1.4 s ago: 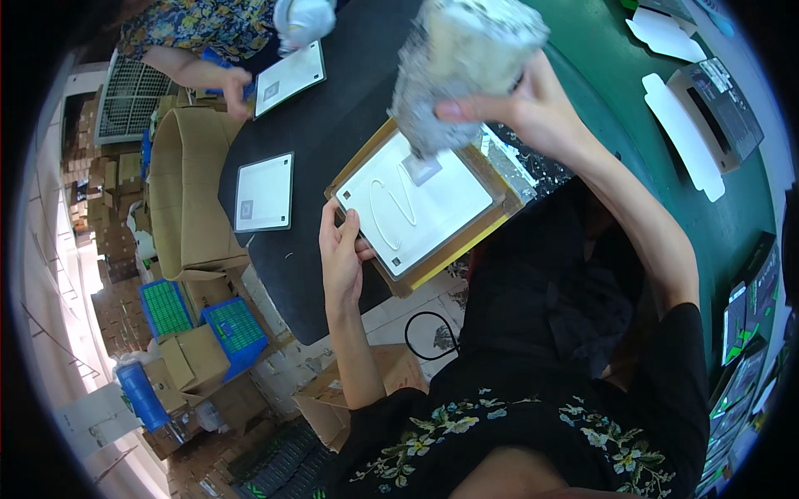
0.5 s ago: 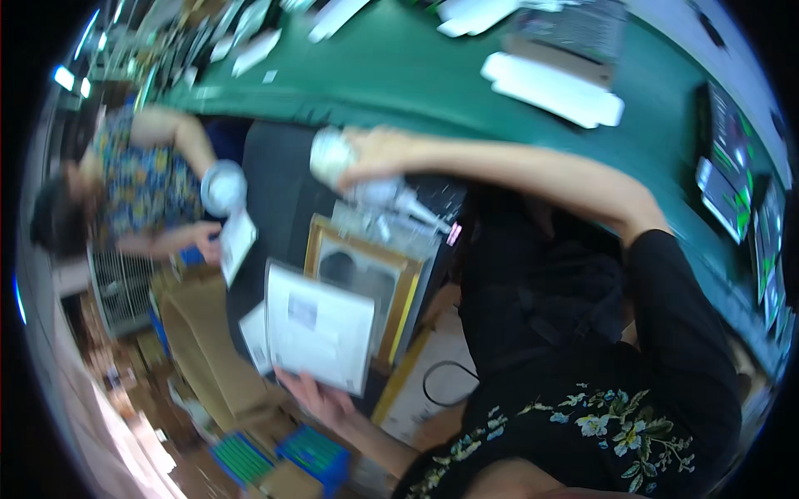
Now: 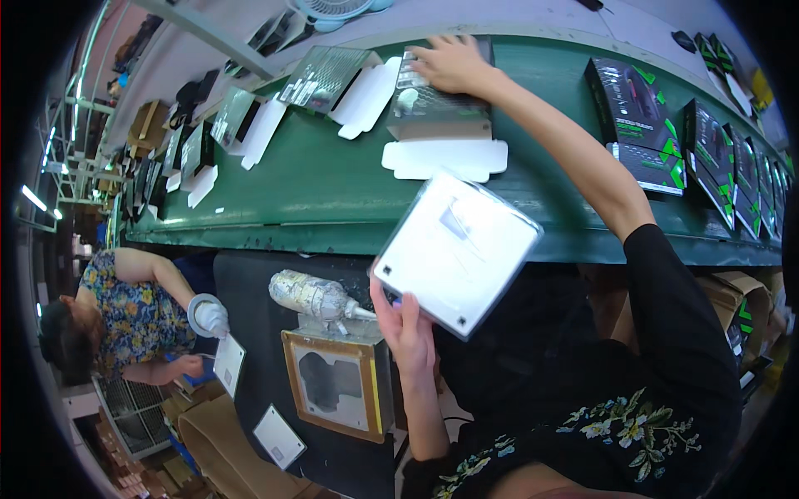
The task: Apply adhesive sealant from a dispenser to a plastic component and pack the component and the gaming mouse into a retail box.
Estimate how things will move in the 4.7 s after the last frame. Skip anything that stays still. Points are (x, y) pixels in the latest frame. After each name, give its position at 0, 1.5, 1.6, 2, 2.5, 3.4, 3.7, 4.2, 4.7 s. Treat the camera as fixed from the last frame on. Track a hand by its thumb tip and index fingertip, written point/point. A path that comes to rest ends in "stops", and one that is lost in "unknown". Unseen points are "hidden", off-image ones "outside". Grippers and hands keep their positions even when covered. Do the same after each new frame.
wrapped glue squeeze bottle: (312, 296) (312, 296) (312, 296) (312, 296) (312, 296) (313, 295) (269, 282) (250, 327) (280, 364)
white plastic mouse tray: (228, 364) (228, 364) (228, 364) (228, 364) (228, 364) (290, 418) (270, 442) (324, 397) (352, 389)
black and green retail box: (442, 97) (552, 129) (570, 122) (566, 118) (555, 156) (551, 190) stops
left hand: (408, 296)/(377, 268) (564, 187)/(561, 152) (590, 210)/(592, 174) (683, 288)/(694, 264) (583, 226)/(577, 201) (273, 411)/(272, 410) (243, 453)/(240, 446) (317, 435)/(311, 428) (325, 416)/(324, 410)
right hand: (400, 71)/(398, 52) (509, 38)/(496, 67) (508, 41)/(494, 61) (486, 105)/(488, 52) (519, 103)/(513, 80) (308, 310)/(316, 274) (264, 266)/(261, 234) (242, 334)/(217, 278) (293, 390)/(260, 356)

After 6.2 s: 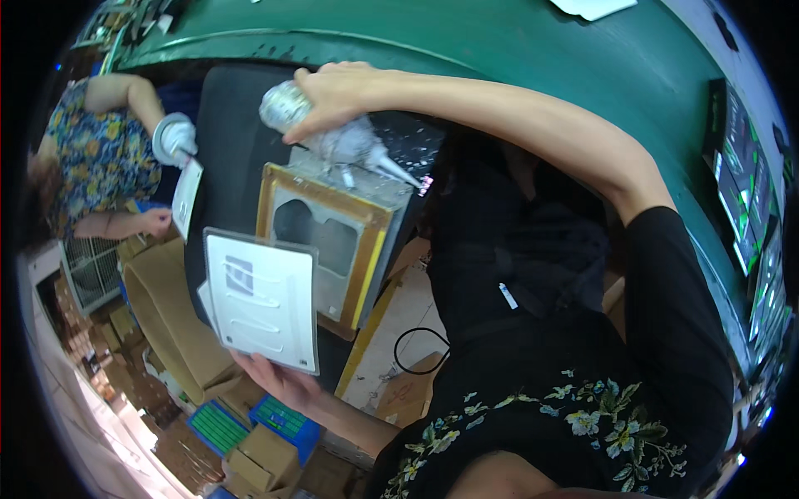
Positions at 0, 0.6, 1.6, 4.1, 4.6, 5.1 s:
wrapped glue squeeze bottle: (327, 127) (310, 134) (310, 134) (310, 134) (321, 137) (232, 131)
white plastic mouse tray: (262, 301) (547, 161) (562, 76) hidden hidden hidden
white plastic mouse tray: (187, 197) (187, 197) (187, 197) (223, 256) (213, 272) (328, 249)
black and green retail box: (594, 6) outside (655, 50) hidden hidden (718, 157)
left hand: (256, 356)/(232, 336) (474, 193)/(443, 144) (540, 73)/(514, 43) (218, 245)/(231, 225) (191, 328)/(187, 328) (285, 288)/(288, 287)
right hand: (289, 140)/(310, 85) outside (658, 13)/(669, 16) (582, 60)/(570, 30) (298, 145)/(322, 101) (211, 52)/(204, 13)

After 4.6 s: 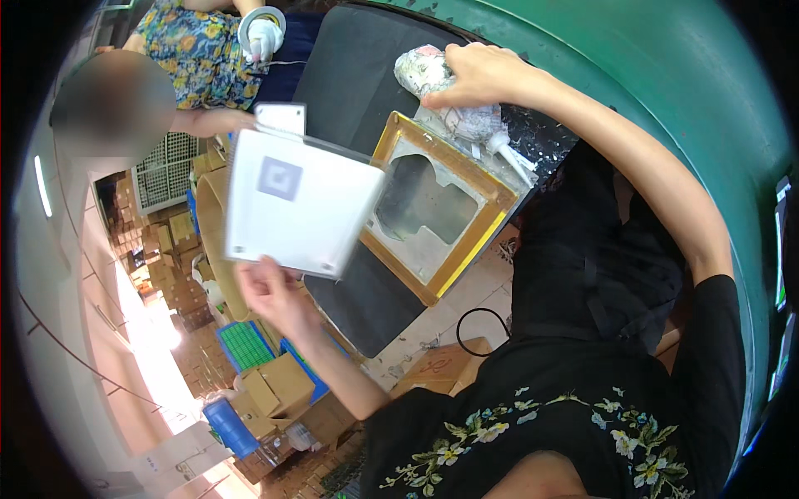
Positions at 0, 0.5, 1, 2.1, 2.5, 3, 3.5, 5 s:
wrapped glue squeeze bottle: (452, 100) (415, 66) (354, 118) (394, 35) (442, 99) stops
white plastic mouse tray: (302, 202) (423, 210) (428, 208) (415, 208) (379, 242) (652, 184) (683, 131) hidden
left hand: (268, 252)/(264, 251) (377, 237)/(380, 237) (369, 235)/(378, 238) (366, 252)/(354, 229) (356, 294)/(329, 262) (576, 187)/(557, 136) (627, 103)/(608, 64) (758, 208)/(778, 183)
right hand: (430, 101)/(459, 65) outside (358, 170)/(340, 102) (384, 62)/(385, 26) (408, 40)/(441, 29) unknown

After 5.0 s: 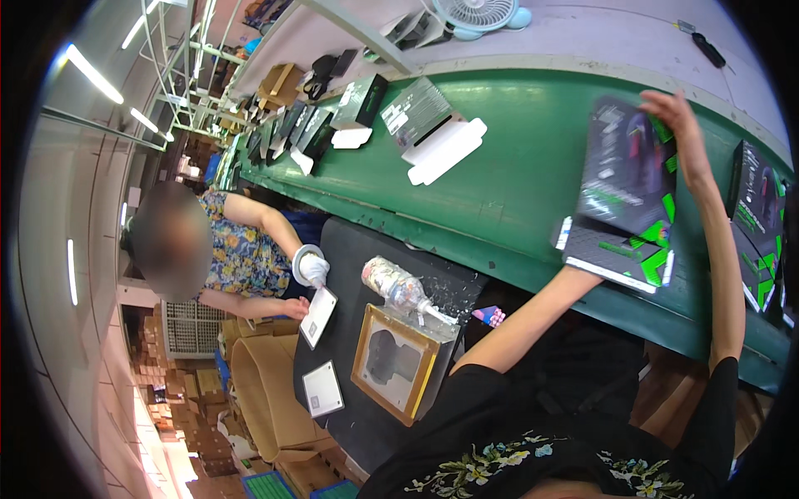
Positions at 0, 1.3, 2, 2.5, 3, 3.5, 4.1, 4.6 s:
wrapped glue squeeze bottle: (397, 286) (397, 286) (406, 269) (343, 294) (345, 306) (360, 299) (375, 246) (398, 279)
white plastic mouse tray: (318, 316) (328, 338) (352, 364) (394, 364) (392, 364) (393, 365) (394, 359) (396, 355)
black and green retail box: (624, 187) hidden (747, 221) stops
black and green retail box: (421, 117) (421, 117) (421, 117) (421, 117) (421, 117) (421, 117) (421, 117) (459, 121)
left hand: (647, 239)/(654, 201) (345, 337)/(352, 324) (321, 386)/(320, 385) (368, 381)/(373, 377) (367, 380)/(372, 374) (366, 381)/(371, 375) (371, 383)/(363, 369) (364, 385)/(343, 360)

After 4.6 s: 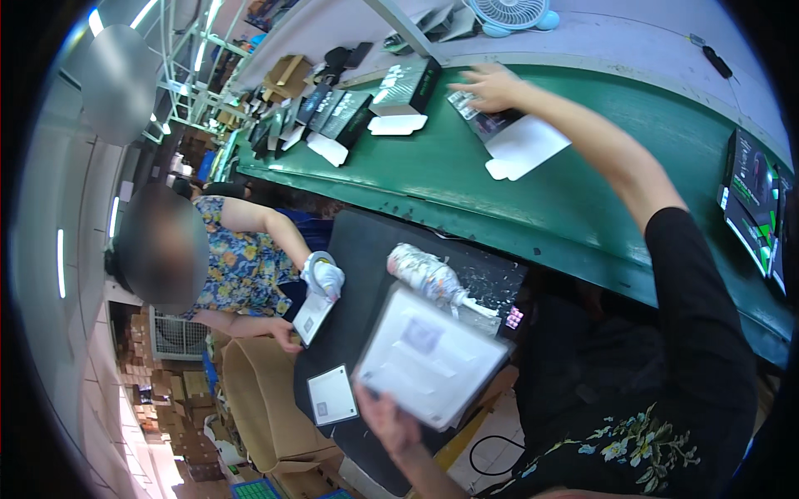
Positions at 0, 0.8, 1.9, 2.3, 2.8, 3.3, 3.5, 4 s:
white plastic mouse tray: (431, 357) (585, 226) hidden hidden (638, 164) (628, 158) hidden hidden
black and green retail box: (489, 112) (617, 160) (632, 162) (626, 164) (631, 200) (622, 194) (631, 198) (708, 192)
left hand: (392, 393)/(364, 367) (564, 228)/(549, 210) (605, 182)/(601, 167) (615, 180)/(608, 163) (658, 235)/(659, 189) (663, 208)/(666, 168) (644, 211)/(639, 176) (456, 337)/(464, 325)
right hand: (461, 106)/(447, 86) (634, 121)/(638, 121) (645, 116)/(645, 115) (646, 114)/(646, 114) (677, 87)/(654, 117) (679, 103)/(661, 106) (640, 130)/(627, 111) (675, 161)/(670, 147)

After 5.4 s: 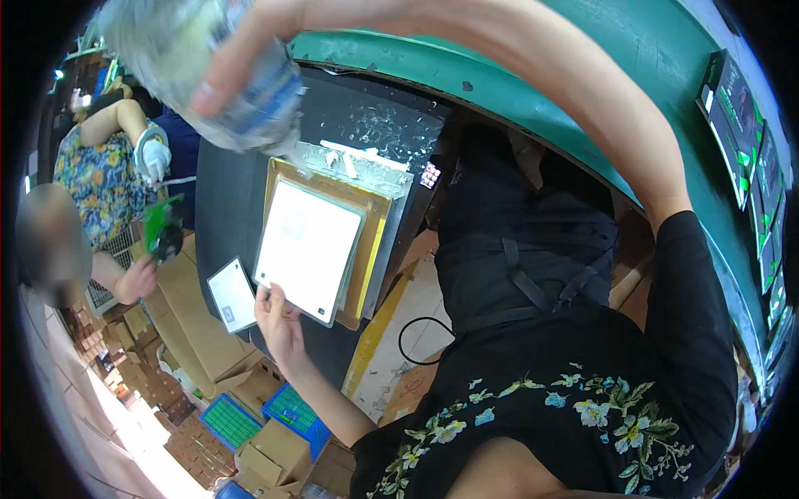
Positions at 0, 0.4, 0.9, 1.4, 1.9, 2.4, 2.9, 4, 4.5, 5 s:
wrapped glue squeeze bottle: (218, 69) (268, 213) (252, 150) (239, 69) (342, 56) (353, 86) stops
white plastic mouse tray: (308, 249) (348, 260) (338, 241) (339, 219) (332, 221) (282, 256) (586, 139) (547, 57) (606, 36) hidden
black and green retail box: outside outside outside outside outside outside outside (610, 13) (614, 18) (639, 7)
left hand: (277, 262)/(281, 254) (304, 274)/(303, 265) (296, 261)/(298, 258) (297, 254)/(298, 247) (303, 274)/(280, 253) (276, 307)/(252, 275) (480, 188)/(443, 137) (473, 75)/(440, 44) (562, 22)/(536, 3) (642, 28)/outside
right hand: (147, 25)/(174, 12) (298, 254)/(257, 190) (278, 179)/(247, 138) (278, 118)/(248, 76) (320, 74)/(332, 26) outside outside (652, 4)/outside outside/(662, 1) unknown

